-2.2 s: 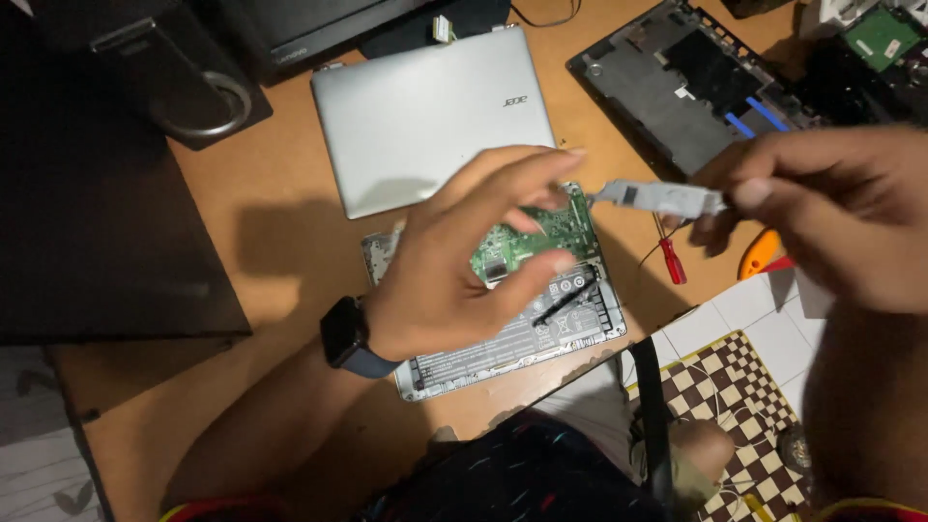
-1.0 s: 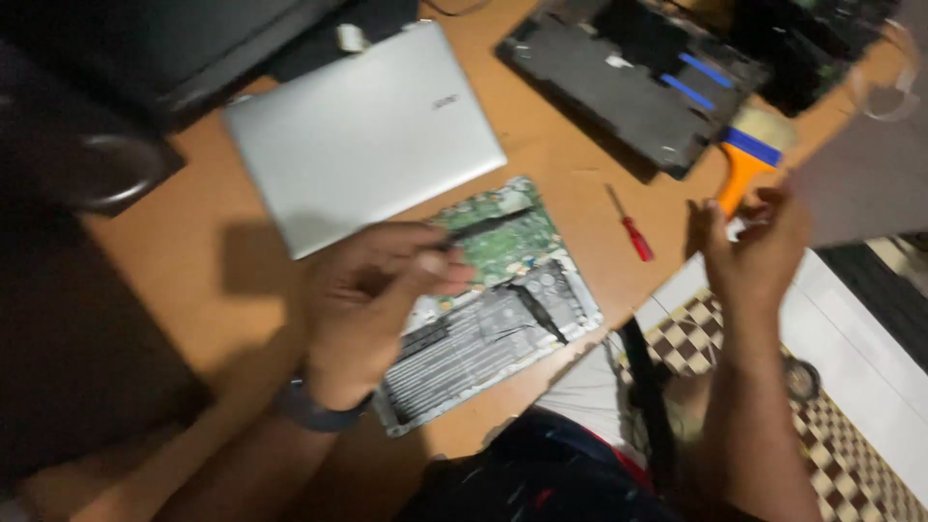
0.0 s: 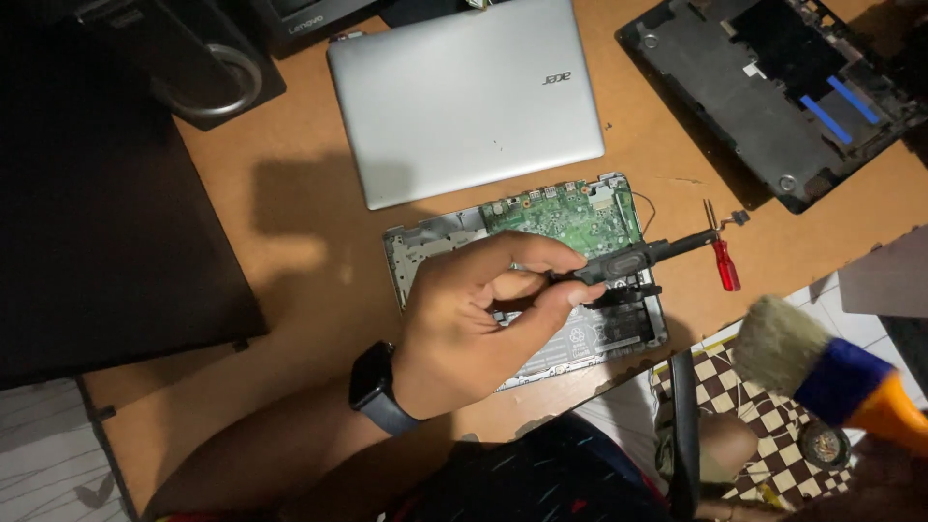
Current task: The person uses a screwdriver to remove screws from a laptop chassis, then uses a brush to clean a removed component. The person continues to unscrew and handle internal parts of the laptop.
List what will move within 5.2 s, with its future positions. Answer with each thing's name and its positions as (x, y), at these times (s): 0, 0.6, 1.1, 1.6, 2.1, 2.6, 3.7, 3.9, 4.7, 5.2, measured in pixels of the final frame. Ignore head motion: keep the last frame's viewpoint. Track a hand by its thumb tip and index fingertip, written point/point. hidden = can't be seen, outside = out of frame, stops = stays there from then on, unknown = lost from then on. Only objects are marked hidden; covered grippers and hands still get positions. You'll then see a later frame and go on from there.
black laptop speaker module: (631, 260) (613, 260) (619, 248) (638, 246) (629, 249) (620, 246) (616, 231) (620, 237) (645, 260) (624, 275)
orange-handled paintbrush: (838, 380) (664, 351) (670, 386) (633, 353) (728, 369) (629, 411) (714, 363) (692, 378) (702, 399) (727, 407)
left hand: (574, 302)/(576, 263) (572, 292)/(567, 271) (563, 286)/(563, 264) (565, 291)/(570, 271) (569, 281)/(572, 259) (554, 280)/(560, 255) (560, 278)/(560, 255) (557, 277)/(561, 256) (572, 298)/(589, 268) (569, 302)/(582, 283)
right hand: (913, 402)/(859, 399) (683, 466)/(689, 505) (734, 440)/(724, 422) (668, 483)/(696, 507) (787, 444)/(764, 424) (685, 494)/(661, 468) (737, 417)/(747, 388) (723, 466)/(730, 418) (782, 474)/(761, 433) (820, 467)/(782, 439)

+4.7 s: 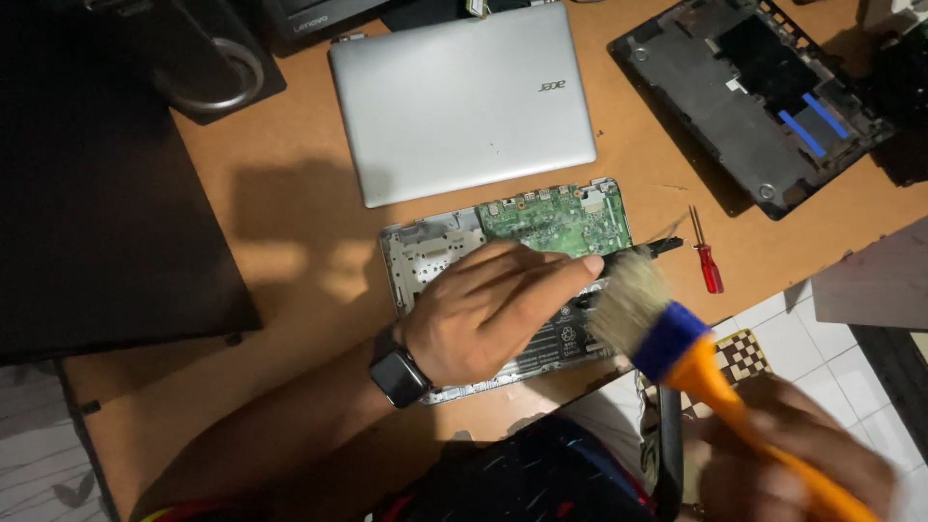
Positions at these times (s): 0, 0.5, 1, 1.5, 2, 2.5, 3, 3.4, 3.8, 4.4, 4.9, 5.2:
black laptop speaker module: (638, 254) (616, 269) (603, 262) (549, 243) (533, 262) (510, 273) (484, 255) (452, 254) (461, 252) (467, 224) (466, 234) (462, 214)
black laptop speaker module: (634, 291) (634, 291) (634, 291) (634, 291) (605, 316) (610, 315) (612, 310) (571, 319) (572, 311) (603, 306) (602, 294) (602, 248)
orange-handled paintbrush: (696, 370) (713, 374) (762, 332) (866, 415) (675, 339) (682, 345) (678, 321) (655, 324) (654, 323) (652, 311) (642, 302) (658, 261)
left hand: (568, 291)/(586, 260) (563, 296)/(578, 276) (550, 281)/(559, 270) (497, 235)/(505, 224) (491, 233)/(505, 233) (486, 232)/(518, 218) (461, 222)/(498, 208) (428, 216)/(450, 205) (431, 217)/(438, 184) (432, 244)/(460, 226) (444, 229)/(456, 223) (439, 217)/(448, 207)
right hand: (764, 458)/(745, 420) (799, 451)/(764, 426) (819, 382)/(831, 363) (921, 397)/(906, 383) (670, 358)/(659, 317) (666, 349)/(663, 316) (666, 338)/(662, 290) (645, 333)/(647, 296) (649, 333)/(641, 293) (642, 315)/(641, 277) (632, 308)/(635, 282) (649, 270)/(653, 238)

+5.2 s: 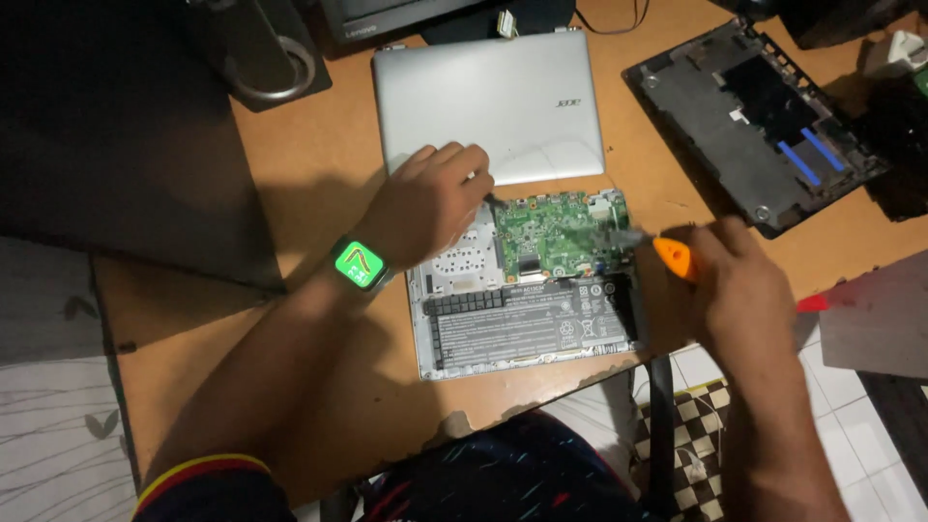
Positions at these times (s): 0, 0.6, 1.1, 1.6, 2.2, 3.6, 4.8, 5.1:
black laptop speaker module: (490, 200) (458, 112) (460, 130) stops
black laptop speaker module: (621, 239) (549, 141) stops
orange-handled paintbrush: (673, 257) (681, 75) outside (876, 242) (860, 246) stops
small red screwdriver: (712, 266) (712, 266) (712, 266) (712, 266) (741, 270) (678, 293) (667, 266) (653, 266)
left hand: (471, 198)/(481, 188) (470, 153)/(474, 134) (487, 290)/(493, 238) (493, 285)/(504, 237) (514, 341)/(516, 310) (509, 381)/(544, 338) (625, 278)/(618, 275) (638, 275)/(654, 269)
right hand: (663, 268)/(669, 238) (677, 94)/(664, 60) outside (832, 277)/(844, 252) (739, 276)/(755, 279) (686, 303)/(677, 290) (664, 277)/(691, 251) (703, 271)/(677, 267)

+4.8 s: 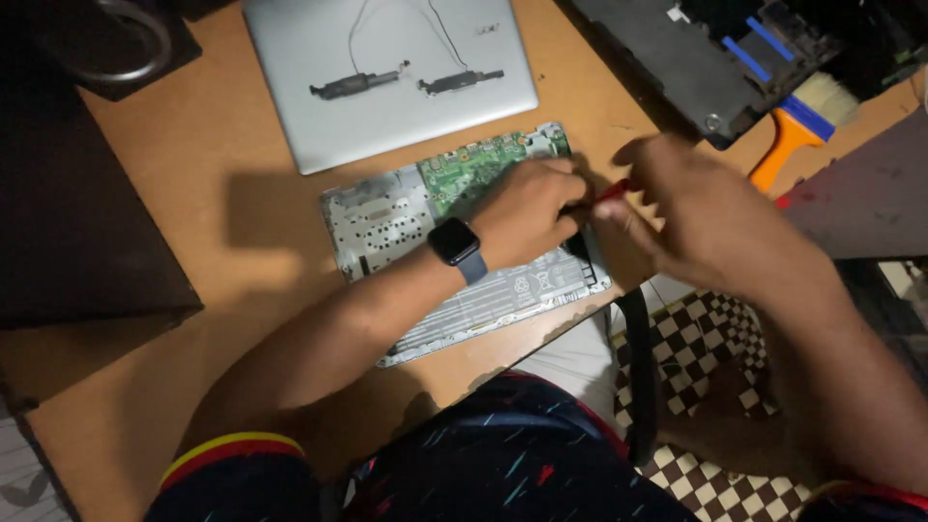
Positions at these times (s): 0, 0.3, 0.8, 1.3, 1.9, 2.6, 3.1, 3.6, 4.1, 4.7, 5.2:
small red screwdriver: (609, 194) (597, 197) (601, 196) (605, 193) (664, 206) (732, 204) (653, 213) (646, 202) (653, 198) (713, 197) (661, 231)
left hand: (569, 216)/(561, 214) (580, 210)/(595, 200) (569, 207)/(561, 215) (572, 215)/(575, 210) (568, 217)/(574, 205) (593, 199)/(585, 196) (606, 181)/(597, 193) (576, 188)/(586, 166) (523, 179)/(542, 132) (519, 151)/(536, 109) (531, 233)/(530, 229)
right hand: (605, 208)/(630, 174) (644, 193)/(617, 195) (625, 206)/(603, 172) (606, 203)/(617, 162) (621, 208)/(631, 173) (714, 206)/(715, 167) (599, 203)/(616, 197) (623, 214)/(624, 194) (630, 201)/(631, 194) (710, 210)/(702, 193) (678, 229)/(670, 208)

